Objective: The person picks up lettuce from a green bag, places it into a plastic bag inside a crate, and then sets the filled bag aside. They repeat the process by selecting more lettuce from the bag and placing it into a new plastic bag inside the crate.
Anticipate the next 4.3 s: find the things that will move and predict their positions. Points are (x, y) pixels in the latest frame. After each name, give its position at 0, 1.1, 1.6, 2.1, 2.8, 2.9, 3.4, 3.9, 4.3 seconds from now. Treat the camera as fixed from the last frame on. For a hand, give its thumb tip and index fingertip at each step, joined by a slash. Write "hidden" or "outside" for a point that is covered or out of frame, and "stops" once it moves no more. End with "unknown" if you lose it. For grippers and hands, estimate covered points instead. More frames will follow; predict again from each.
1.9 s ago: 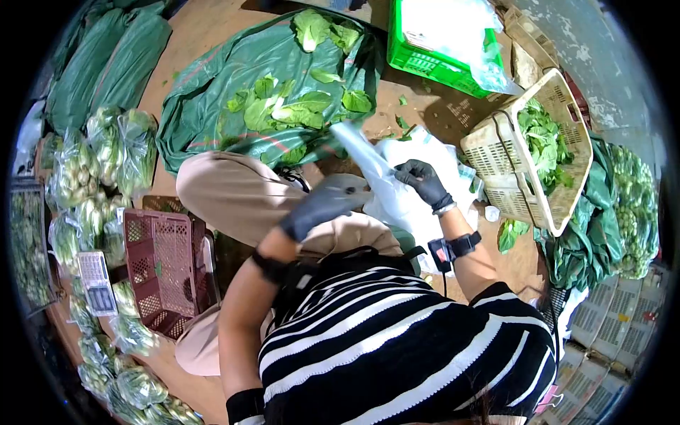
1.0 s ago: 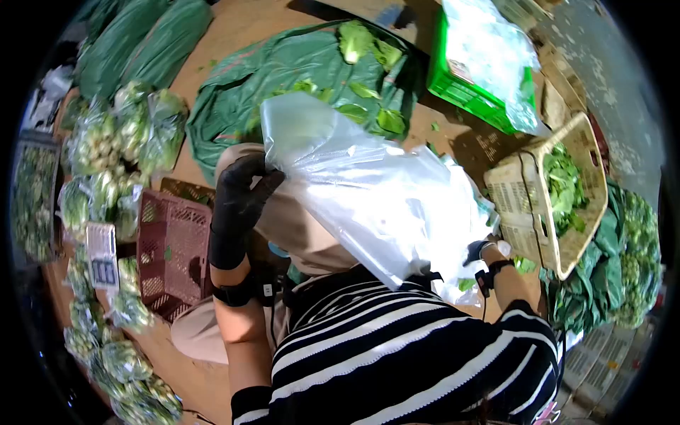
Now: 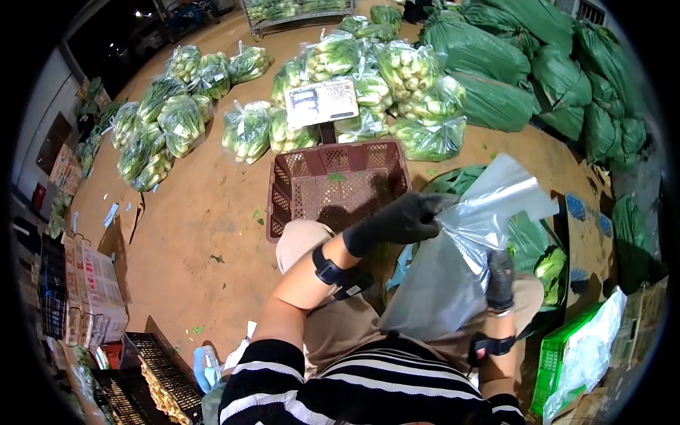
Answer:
clear plastic bag: (467, 244) (433, 268) (458, 234) (415, 215) (420, 215) (433, 172) (348, 201) (345, 199) (344, 213)
left hand: (437, 226)/(453, 204) (446, 249)/(438, 246) (437, 220)/(432, 224) (341, 149)/(344, 142) (357, 163)/(358, 155) (317, 111)/(316, 88) (288, 157)/(286, 153) (301, 154)/(301, 142) (318, 215)/(314, 207)
right hand: (486, 262)/(486, 251) (454, 235)/(446, 231) (469, 230)/(474, 223) (504, 239)/(512, 234) (491, 214)/(493, 203) (540, 183)/(549, 167) (406, 174)/(411, 171) (359, 189)/(361, 176) (371, 197)/(371, 188)

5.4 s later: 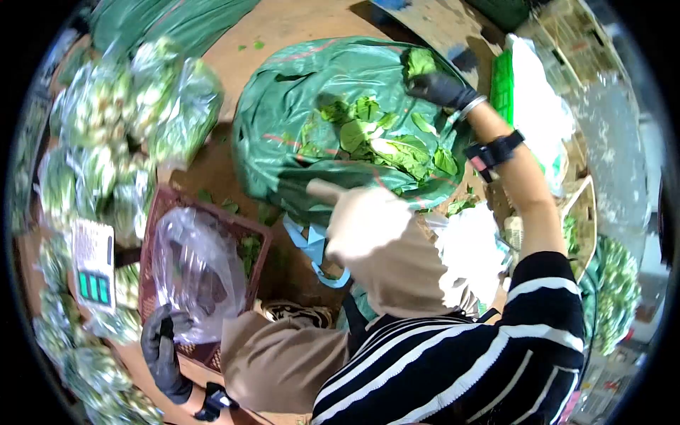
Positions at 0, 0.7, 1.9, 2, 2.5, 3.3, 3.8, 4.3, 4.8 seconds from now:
green lettuce head: (395, 152) (384, 127) (380, 123) (373, 123) (304, 145) (282, 346) outside (355, 361) (346, 361)
green lettuce head: (420, 64) (420, 64) (350, 135) (338, 130) (271, 126) (182, 264) (266, 250) (355, 248) (359, 243)
leafy green lettuce head: (443, 87) (443, 87) (443, 87) (443, 87) (445, 84) (483, 153) (468, 377) (422, 345) (413, 341)
left hand: (164, 343)/(158, 314) (363, 143)/(359, 133) (386, 122)/(375, 102) (369, 121)/(350, 98) (293, 145)/(256, 125) (267, 348)/(181, 321) outside/(248, 381) (328, 352)/(335, 323) (312, 353)/(326, 330)
right hand: (406, 103)/(406, 94) (382, 132)/(367, 109) (412, 99)/(416, 95) (432, 95)/(441, 94) (451, 97)/(457, 103) (515, 150)/(512, 129) (526, 350)/(482, 369) (409, 330)/(377, 324) (334, 197)/(312, 195)

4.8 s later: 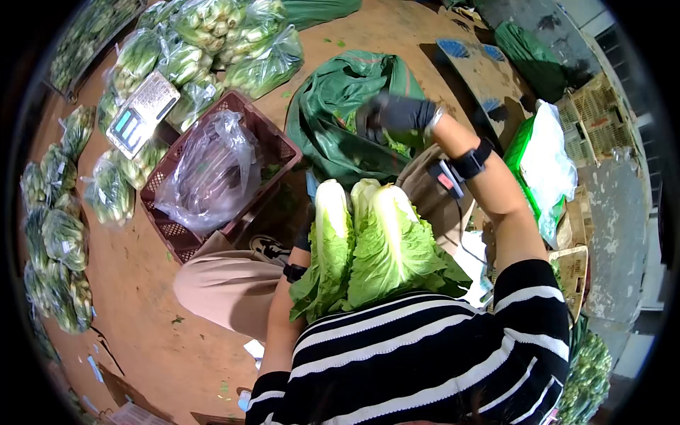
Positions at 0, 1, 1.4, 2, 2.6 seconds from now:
green lettuce head: (327, 246) (312, 248) (318, 256) (169, 182) (221, 166)
green lettuce head: (364, 204) (301, 192) (248, 195) (187, 199) hidden
leafy green lettuce head: (395, 246) (349, 228) (351, 236) (194, 171) (238, 167)
left hand: (307, 214)/(327, 206) (321, 222)/(311, 195) (308, 262)/(300, 236) (175, 150)/(184, 149) (232, 153)/(228, 129)
right hand: (382, 105)/(371, 98) (349, 213)/(329, 181) (338, 222)/(316, 201) (205, 147)/(185, 154) (250, 159)/(255, 164)

